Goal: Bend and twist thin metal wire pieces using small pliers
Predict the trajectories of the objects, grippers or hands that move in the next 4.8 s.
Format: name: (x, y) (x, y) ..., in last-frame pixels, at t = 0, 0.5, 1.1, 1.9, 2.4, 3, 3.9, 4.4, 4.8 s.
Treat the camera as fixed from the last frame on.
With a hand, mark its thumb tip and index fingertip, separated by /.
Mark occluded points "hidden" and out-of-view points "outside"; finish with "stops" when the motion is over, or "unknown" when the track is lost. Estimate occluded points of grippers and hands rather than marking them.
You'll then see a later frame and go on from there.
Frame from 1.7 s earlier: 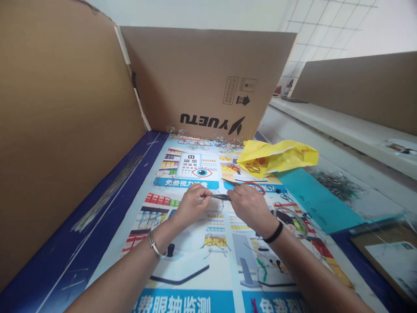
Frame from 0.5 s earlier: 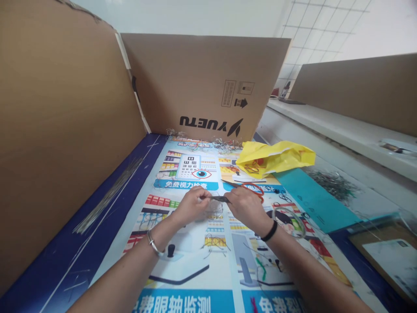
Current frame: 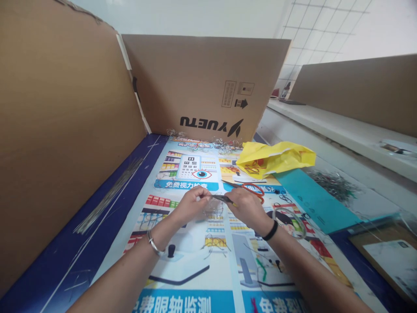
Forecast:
left hand: (208, 198)/(209, 202) (208, 199)/(211, 203) (207, 197)/(208, 200) (208, 197)/(208, 199) (209, 197)/(210, 195) (213, 194)/(216, 195) (210, 190)/(211, 193) (212, 192)/(214, 196) (209, 189)/(209, 193)
right hand: (229, 200)/(227, 201) (232, 198)/(230, 200) (230, 198)/(228, 199) (233, 196)/(230, 196) (234, 195)/(232, 196) (234, 197)/(230, 199) (219, 203)/(217, 200) (219, 202)/(218, 199) (219, 202)/(218, 192)

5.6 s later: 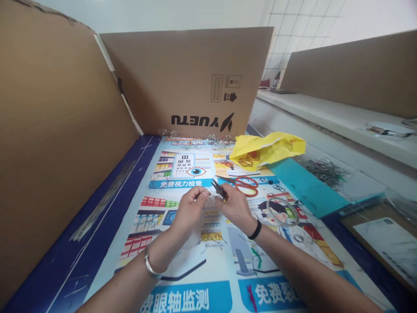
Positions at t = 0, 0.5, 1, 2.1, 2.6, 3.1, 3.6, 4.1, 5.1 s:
right hand: (219, 197)/(220, 197) (222, 199)/(222, 197) (218, 197)/(212, 188) (219, 197)/(216, 195) (219, 195)/(217, 196) (217, 198)/(217, 200) (215, 201)/(217, 204) (215, 200)/(214, 200) (214, 201)/(214, 201)

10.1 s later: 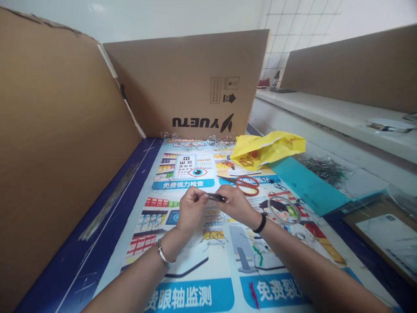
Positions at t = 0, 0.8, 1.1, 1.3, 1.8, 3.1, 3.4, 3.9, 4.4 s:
left hand: (208, 195)/(204, 197) (203, 190)/(199, 191) (206, 191)/(203, 191) (207, 191)/(204, 192) (205, 190)/(200, 192) (200, 187)/(198, 189) stops
right hand: (215, 200)/(220, 205) (214, 202)/(217, 204) (216, 199)/(214, 201) (214, 199)/(214, 202) (215, 194)/(215, 195) (205, 205)/(212, 217) (207, 211)/(212, 221) (210, 213)/(210, 217) (211, 213)/(214, 218)

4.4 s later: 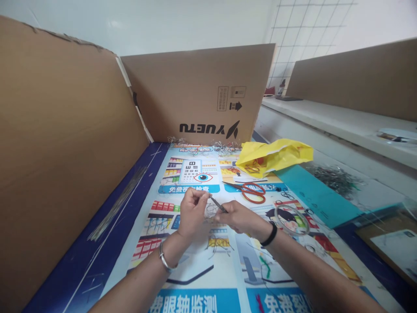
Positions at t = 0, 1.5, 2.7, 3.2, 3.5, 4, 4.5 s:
small yellow-handled pliers: (223, 209) (221, 212) (228, 197) (239, 194) (235, 194) (218, 206) (219, 200)
thin bent metal wire piece: (210, 210) (210, 211) (213, 205) (209, 204) stops
left hand: (207, 194)/(204, 195) (206, 195)/(204, 197) (205, 192)/(202, 193) (200, 188)/(197, 192) (197, 187)/(194, 192) (199, 190)/(197, 192) (201, 190)/(199, 192)
right hand: (217, 219)/(220, 224) (217, 223)/(211, 223) (218, 199)/(219, 204) (240, 180)/(231, 188) (228, 194)/(223, 189) (212, 208)/(213, 214) (215, 203)/(219, 212)

